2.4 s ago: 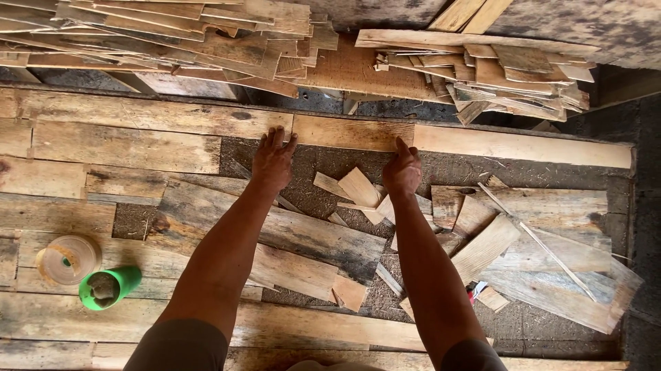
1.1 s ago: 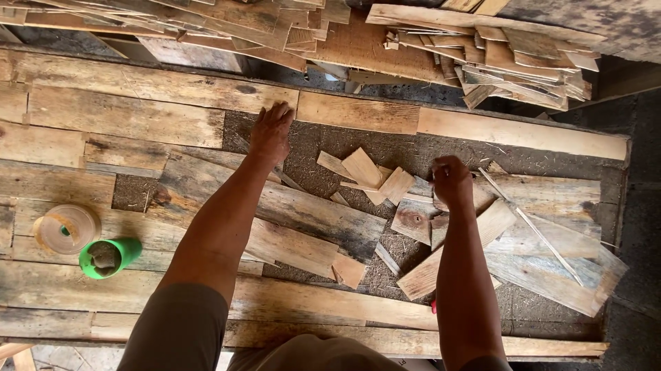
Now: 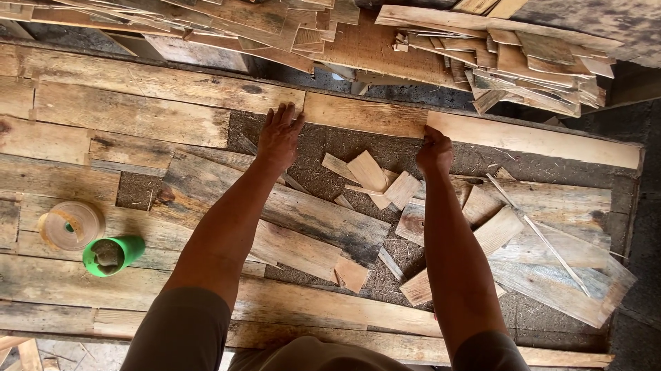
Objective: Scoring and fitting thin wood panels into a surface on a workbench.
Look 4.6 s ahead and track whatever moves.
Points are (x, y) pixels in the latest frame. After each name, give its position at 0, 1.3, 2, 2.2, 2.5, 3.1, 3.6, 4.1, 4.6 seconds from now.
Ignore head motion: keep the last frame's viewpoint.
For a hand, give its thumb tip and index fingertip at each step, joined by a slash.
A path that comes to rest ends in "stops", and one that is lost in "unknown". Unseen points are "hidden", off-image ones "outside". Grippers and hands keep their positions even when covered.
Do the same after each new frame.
short golden-brown wood strip: (366, 115) (330, 251) (309, 269) (308, 269) (305, 275) (307, 263) (309, 259) (283, 259) (285, 258)
red utility knife: (455, 323) (455, 323) (469, 306) (459, 305) (479, 301) (359, 276) (323, 267) (324, 266) (420, 278)
pale wood panel with orange end: (305, 254) (305, 254) (305, 254) (305, 254) (305, 254) (305, 254) (305, 254) (263, 225) (381, 213)
left hand: (286, 141)/(303, 110) (312, 264)/(318, 250) (303, 283)/(299, 270) (302, 283)/(295, 271) (301, 285)/(288, 277) (311, 273)/(292, 250) (302, 273)/(286, 259) (275, 270)/(276, 270) (278, 267)/(279, 267)
right hand: (433, 137)/(425, 127) (384, 201)/(385, 188) (443, 296)/(479, 295) (449, 292)/(479, 292) (472, 292)/(485, 291) (362, 261)/(369, 256) (330, 262)/(338, 232) (328, 263)/(345, 239) (410, 267)/(425, 266)

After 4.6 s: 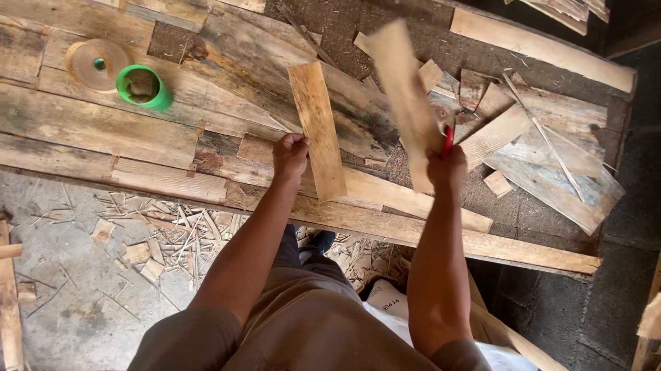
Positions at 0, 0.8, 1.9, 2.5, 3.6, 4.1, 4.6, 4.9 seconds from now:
short golden-brown wood strip: (317, 131) (332, 138) stops
red utility knife: (447, 139) (440, 156) (338, 101) (339, 109) (342, 121) (346, 130) (345, 102) (339, 96)
pale wood panel with orange end: (407, 103) (474, 157) stops
left hand: (309, 140)/(309, 140) (336, 149)/(333, 122) (334, 154)/(333, 116) stops
right hand: (429, 153)/(442, 154) (442, 154)/(443, 141) (347, 125)/(347, 99) (352, 134)/(346, 107) (354, 140)/(350, 119) (355, 145)/(353, 126) (355, 122)/(353, 96) (352, 118)/(349, 93)

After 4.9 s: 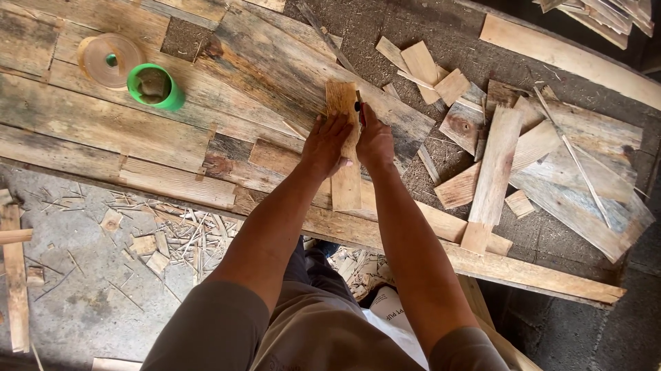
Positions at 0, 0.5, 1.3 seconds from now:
red utility knife: (359, 109) (360, 119) (361, 141)
right hand: (369, 130)/(369, 103) (370, 137)/(366, 114) (369, 157)/(368, 135)

